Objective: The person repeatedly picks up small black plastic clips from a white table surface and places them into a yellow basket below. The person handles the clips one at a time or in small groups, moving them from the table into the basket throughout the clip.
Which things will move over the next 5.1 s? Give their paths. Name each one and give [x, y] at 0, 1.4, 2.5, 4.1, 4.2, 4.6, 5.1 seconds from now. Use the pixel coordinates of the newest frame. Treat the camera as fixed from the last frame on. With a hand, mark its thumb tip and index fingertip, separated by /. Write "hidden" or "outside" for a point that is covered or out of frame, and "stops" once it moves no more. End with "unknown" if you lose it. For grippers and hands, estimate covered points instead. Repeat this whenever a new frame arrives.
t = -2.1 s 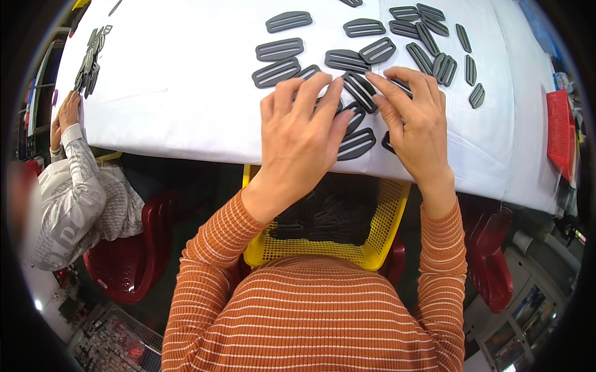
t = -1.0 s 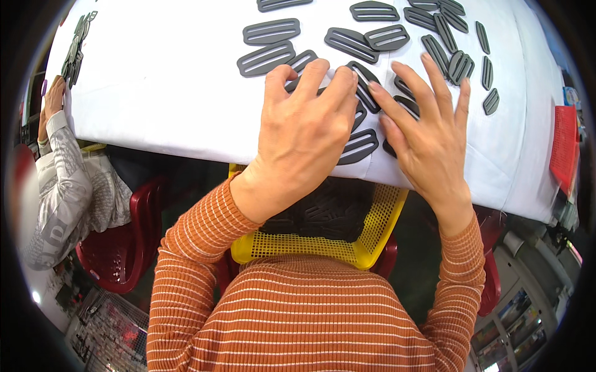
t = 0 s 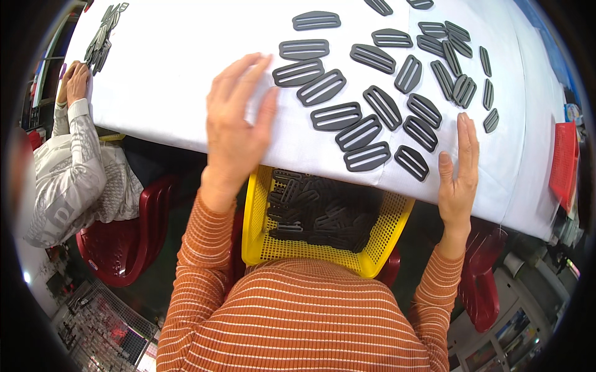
black plastic clip: [336, 116] [313, 133] hidden hidden hidden hidden hidden
black plastic clip: [367, 156] [353, 172] hidden hidden hidden hidden hidden
black plastic clip: [412, 163] [395, 190] hidden hidden hidden hidden hidden
black plastic clip: hidden hidden hidden [318, 40] [321, 42] [322, 71] [316, 76]
black plastic clip: hidden hidden hidden outside outside outside [386, 20]
left hand: [272, 92]/[276, 56] [366, 101]/[375, 58] [339, 115]/[362, 93] [299, 62]/[317, 38] [298, 51]/[316, 26] [307, 81]/[314, 61] [297, 80]/[302, 66]
right hand: [436, 150]/[454, 116] [347, 138]/[376, 77] [381, 10]/outside [377, 121]/[379, 102] [378, 116]/[380, 97] outside [385, 65]/[395, 53]

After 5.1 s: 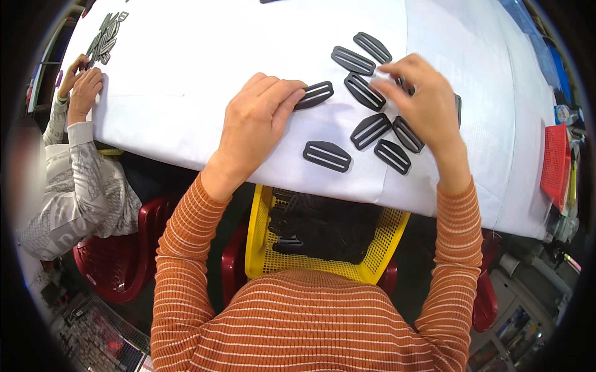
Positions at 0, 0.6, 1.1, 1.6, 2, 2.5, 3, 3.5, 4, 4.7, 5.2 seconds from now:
black plastic clip: [327, 156] [342, 156] [332, 142] stops
black plastic clip: [371, 131] [371, 131] [348, 109] [354, 122] stops
black plastic clip: hidden hidden [401, 79] [401, 79] [402, 78] [400, 78] [407, 87] [411, 82] [416, 97] stops
black plastic clip: hidden hidden [437, 99] [431, 98] [434, 101] [434, 101] [434, 101] [434, 101] [434, 101] [440, 105] [403, 88]
black plastic clip: hidden hidden [449, 115] [449, 115] [449, 115] [449, 115] [449, 115] [449, 115] [438, 154] [433, 148] [433, 148]
black plastic clip: [456, 113] [456, 113] [456, 113] [456, 104] [456, 97] [459, 93] [462, 99] [465, 106] [471, 109] stops
left hand: [295, 99]/[300, 86] [321, 166]/[333, 152] [303, 117]/[320, 96] [335, 98]/[355, 82] [388, 80]/[400, 70] [388, 87]/[395, 70] [390, 94]/[399, 75] [390, 87]/[399, 72] [391, 81]/[410, 74] [254, 78]/[267, 56] [258, 85]/[272, 67]
right hand: [376, 82]/[384, 71] [381, 128]/[380, 109] [355, 106]/[363, 104] [437, 105]/[438, 91] [451, 114]/[450, 100] [400, 103]/[407, 82] [421, 99]/[420, 78] [467, 121]/[464, 106] [439, 152]/[445, 133] [450, 107]/[452, 107] [400, 105]/[414, 85]

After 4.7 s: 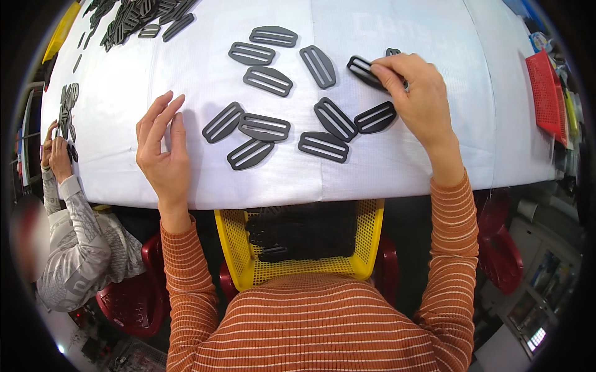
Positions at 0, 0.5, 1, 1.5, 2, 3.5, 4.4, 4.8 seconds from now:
black plastic clip: [335, 119] [335, 119] [335, 119] [335, 119] [335, 119] [335, 119] [335, 119] [323, 112]
black plastic clip: [366, 73] [317, 72] [363, 76] [325, 80] [364, 81] [385, 65] [394, 91] [394, 91]
left hand: [177, 117]/[180, 96] [181, 123]/[184, 104] [182, 113]/[186, 94] [183, 114]/[186, 97] [183, 116]/[187, 97] [213, 94]/[227, 72] [244, 85]/[256, 65] [250, 163]/[250, 136]
right hand: [375, 70]/[379, 70] [318, 89]/[326, 64] [348, 91]/[343, 59] [338, 92]/[335, 75] [349, 93]/[349, 69] [379, 66]/[389, 64] [379, 117]/[383, 100] [328, 122]/[340, 110]

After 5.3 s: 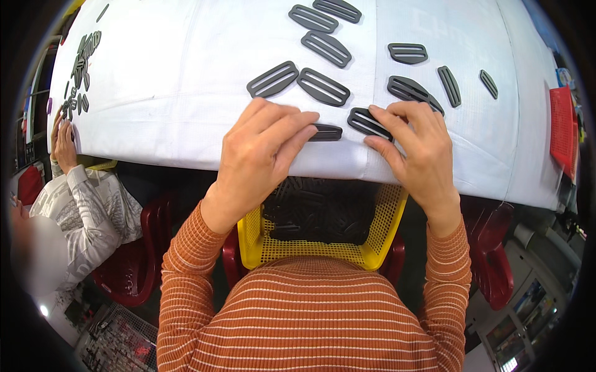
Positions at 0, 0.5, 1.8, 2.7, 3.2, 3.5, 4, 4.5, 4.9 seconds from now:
black plastic clip: [322, 132] [323, 134] [323, 134] [323, 134] [323, 134] [355, 98] hidden hidden hidden
black plastic clip: [272, 79] [287, 102] [279, 103] [279, 103] [298, 98] hidden hidden hidden hidden
black plastic clip: [323, 86] [335, 108] [321, 80] [321, 80] [333, 79] hidden hidden hidden hidden
black plastic clip: [371, 124] hidden [360, 110] [360, 110] [360, 110] [371, 85] hidden hidden hidden
black plastic clip: [313, 19] [313, 19] [313, 19] [313, 19] [316, 38] hidden hidden hidden hidden
black plastic clip: [337, 9] [337, 9] [361, 35] [361, 34] [361, 34] hidden hidden hidden hidden
black plastic clip: [407, 53] [407, 53] [407, 53] [407, 53] [407, 53] [389, 47] hidden hidden hidden
black plastic clip: [428, 102] [428, 102] [428, 102] [428, 102] [425, 110] [409, 104] hidden hidden hidden
left hand: [305, 132]/[312, 114] [268, 113]/[269, 96] [258, 18]/[258, 8] [250, 102]/[229, 8] [317, 159]/[322, 37] [351, 128]/[382, 25] [351, 208]/[369, 170] outside outside
right hand: [373, 138]/[378, 115] [339, 120]/[345, 96] [374, 37]/[376, 31] [438, 151]/[472, 86] [399, 156]/[440, 67] [367, 120]/[394, 35] [337, 210]/[356, 156] [305, 63]/[319, 9] [218, 16]/outside

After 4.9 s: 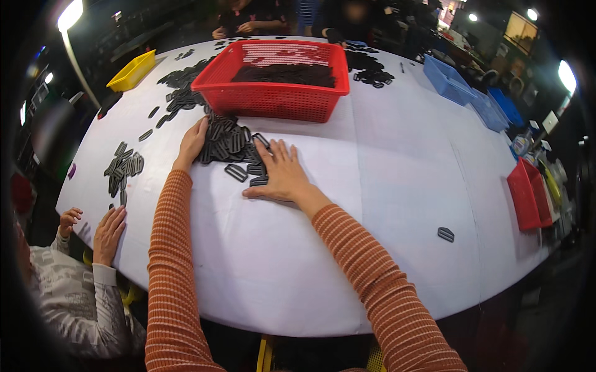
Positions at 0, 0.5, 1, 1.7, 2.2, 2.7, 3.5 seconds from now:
black plastic clip: hidden hidden [343, 268] [333, 290] [325, 299] [325, 299] [320, 314]
black plastic clip: hidden hidden [364, 317] [364, 317] [364, 317] [361, 310] [350, 318]
black plastic clip: hidden hidden [362, 266] [355, 283] [342, 302] stops
black plastic clip: hidden hidden [381, 268] [386, 272] [379, 281] [372, 292] [372, 292]
black plastic clip: hidden hidden [333, 255] [333, 255] [326, 262] [300, 290] [309, 288]
black plastic clip: hidden hidden [329, 238] [324, 242] [320, 252] [292, 294] [292, 294]
left hand: [205, 119]/[208, 117] [279, 178]/[279, 166] [326, 261]/[338, 242] [318, 304]/[330, 289] [317, 272]/[326, 252] [299, 312]/[300, 290] [298, 308]/[307, 296]
right hand: [244, 198]/[259, 140] [281, 231]/[284, 171] [398, 263]/[400, 238] [355, 298]/[356, 287] [369, 287]/[369, 276] [361, 318]/[365, 304] [329, 294]/[325, 285]

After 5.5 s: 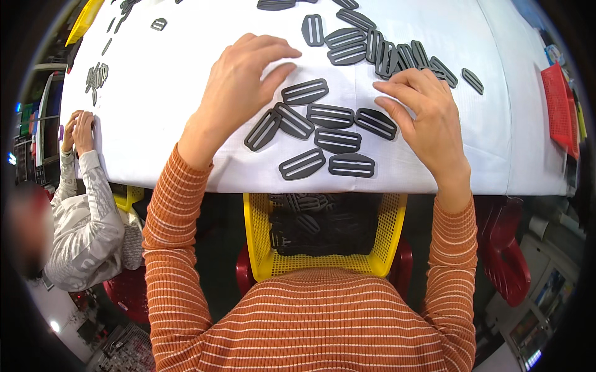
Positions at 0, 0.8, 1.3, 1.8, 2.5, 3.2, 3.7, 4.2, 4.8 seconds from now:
black plastic clip: [302, 164] [302, 164] [302, 164] [302, 164] [302, 164] [302, 164] [302, 164] [302, 164] [310, 178]
black plastic clip: [351, 166] [351, 166] [351, 166] [351, 166] [351, 166] [351, 166] [351, 166] [351, 166] [352, 178]
black plastic clip: [263, 129] [263, 129] [263, 129] [263, 129] [263, 129] [263, 129] [263, 129] [253, 141] [255, 151]
black plastic clip: [304, 91] [304, 91] [304, 91] [306, 92] [286, 113] stops
black plastic clip: [347, 53] [345, 78] [343, 80] [339, 80] [331, 79] [331, 79] [331, 79] [340, 84] [355, 83]
black plastic clip: [313, 30] [313, 30] [313, 30] [313, 30] [313, 32] [268, 61] [257, 76] stops
black plastic clip: [345, 38] [345, 38] [345, 38] [345, 38] [344, 39] [311, 60] [307, 64] stops
black plastic clip: [356, 20] [356, 20] [356, 20] [356, 20] [356, 20] [356, 20] [337, 40] stops
left hand: [286, 67]/[293, 55] [281, 57]/[294, 42] [283, 80]/[290, 70] [294, 84]/[301, 74] [304, 43]/[305, 30] [253, 63]/[259, 49] [246, 58]/[253, 46] [260, 139]/[262, 117] [295, 191]/[297, 173]
right hand: [383, 108]/[383, 91] [361, 91]/[360, 71] [356, 81]/[352, 65] [307, 124]/[298, 101] [356, 51]/[346, 31] [319, 47]/[324, 38] [340, 34]/[345, 30] [366, 93]/[362, 76] [368, 188]/[367, 171]

